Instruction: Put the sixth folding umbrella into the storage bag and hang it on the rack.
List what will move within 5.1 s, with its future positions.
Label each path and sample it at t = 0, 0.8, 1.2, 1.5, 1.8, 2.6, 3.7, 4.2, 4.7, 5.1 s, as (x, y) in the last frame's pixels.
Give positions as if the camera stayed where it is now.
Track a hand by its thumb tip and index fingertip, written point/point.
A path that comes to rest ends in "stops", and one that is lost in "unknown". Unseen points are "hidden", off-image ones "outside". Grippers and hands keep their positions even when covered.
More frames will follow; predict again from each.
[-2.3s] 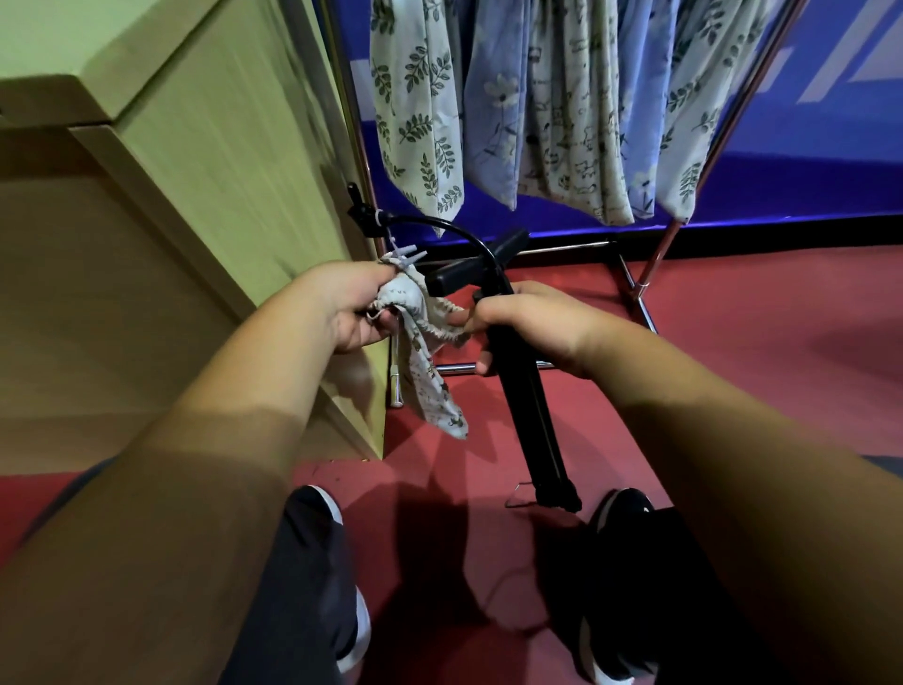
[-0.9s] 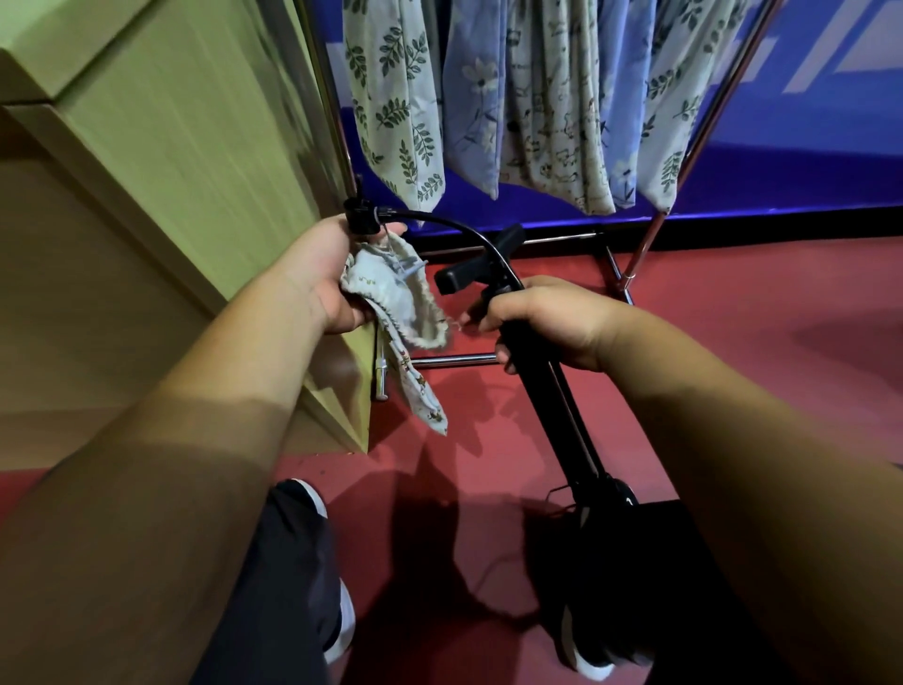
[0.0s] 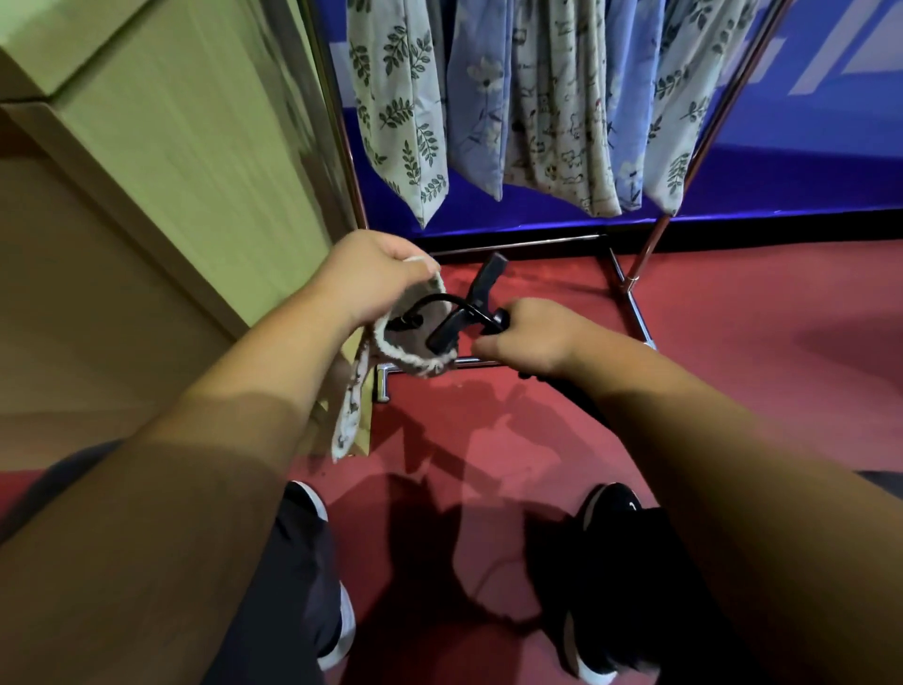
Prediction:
black hand air pump: (557, 379) (540, 418) (506, 430) (504, 426) (490, 423) (496, 405) (448, 271) (426, 288) (429, 307) (446, 339)
cream patterned drawstring bag: (384, 346) (435, 352) (422, 345) (415, 357) (394, 370) (460, 315) (459, 371) (481, 348) (482, 361) (492, 359)
left hand: (435, 265)/(436, 271) (453, 302)/(448, 296) (426, 293)/(455, 293) (460, 313)/(482, 318) (441, 280)/(443, 284) (455, 324)/(454, 329) (454, 324)/(458, 288) (445, 334)/(433, 309) (391, 309)/(392, 328) (426, 286)/(400, 305)
right hand: (479, 346)/(497, 349) (457, 365)/(478, 351) (441, 365)/(448, 372) (456, 359)/(447, 362) (437, 363)/(444, 394) (453, 361)/(459, 371) (477, 355)/(479, 370) (488, 272)/(478, 276) (512, 264)/(523, 284) (524, 279)/(533, 301)

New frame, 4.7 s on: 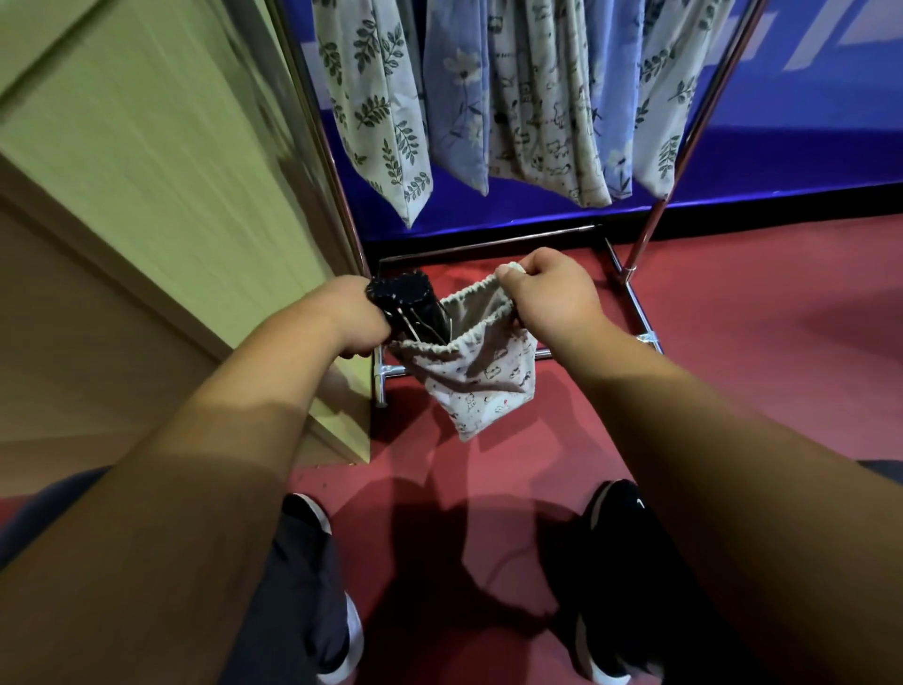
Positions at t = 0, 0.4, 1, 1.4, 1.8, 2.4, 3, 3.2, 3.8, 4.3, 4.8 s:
black hand air pump: (418, 314) (437, 345) (453, 325) (421, 369) (414, 370) (447, 359) (452, 352) (456, 347) (453, 315) (466, 270) (451, 274)
cream patterned drawstring bag: (476, 367) (486, 364) (445, 362) (486, 392) (472, 395) (506, 377) (471, 378) (453, 368) (457, 354) (463, 330) (467, 365)
left hand: (378, 318)/(380, 338) (413, 292)/(388, 313) (465, 284)/(439, 205) (446, 337)/(464, 266) (447, 336)/(467, 308) (465, 330)/(485, 299) (494, 254)/(463, 291) (491, 243)/(457, 267) (405, 187)/(410, 235) (322, 159)/(382, 208) (348, 128)/(369, 208)
right hand: (502, 265)/(514, 285) (515, 279)/(526, 302) (497, 327)/(492, 331) (472, 326)/(460, 327) (474, 306)/(463, 308) (484, 287)/(476, 280) (485, 307)/(485, 304) (460, 284)/(472, 308) (498, 242)/(487, 236) (588, 188)/(560, 227) (575, 192)/(587, 243)

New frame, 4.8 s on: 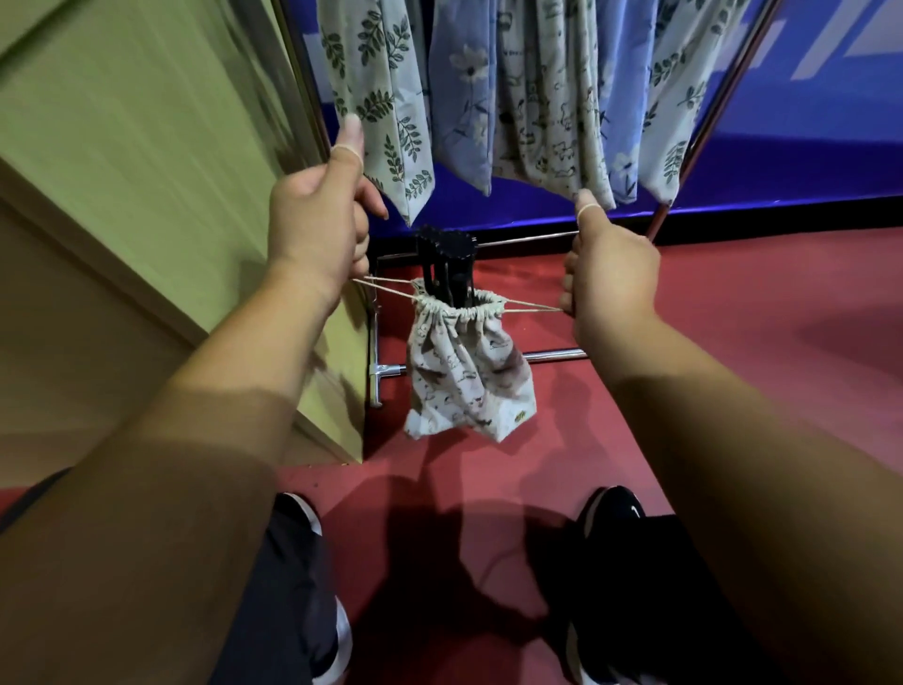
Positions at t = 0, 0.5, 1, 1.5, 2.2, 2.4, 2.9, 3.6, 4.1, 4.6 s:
black hand air pump: (453, 277) (456, 314) (466, 302) (486, 344) (490, 352) (504, 374) (743, 272) outside outside outside
cream patterned drawstring bag: (467, 370) (478, 379) (464, 353) (505, 401) (489, 413) (486, 432) (688, 439) outside outside outside
left hand: (350, 123)/(370, 206) (382, 142)/(434, 223) (472, 187)/(461, 231) (506, 213)/(507, 255) (494, 266)/(499, 254) (500, 291)/(512, 265) (787, 20)/(804, 23) outside outside outside
right hand: (581, 196)/(592, 249) (552, 168)/(548, 239) (507, 180)/(504, 241) (487, 244)/(474, 259) (511, 249)/(515, 255) (522, 284)/(522, 297) outside/(886, 52) outside outside outside

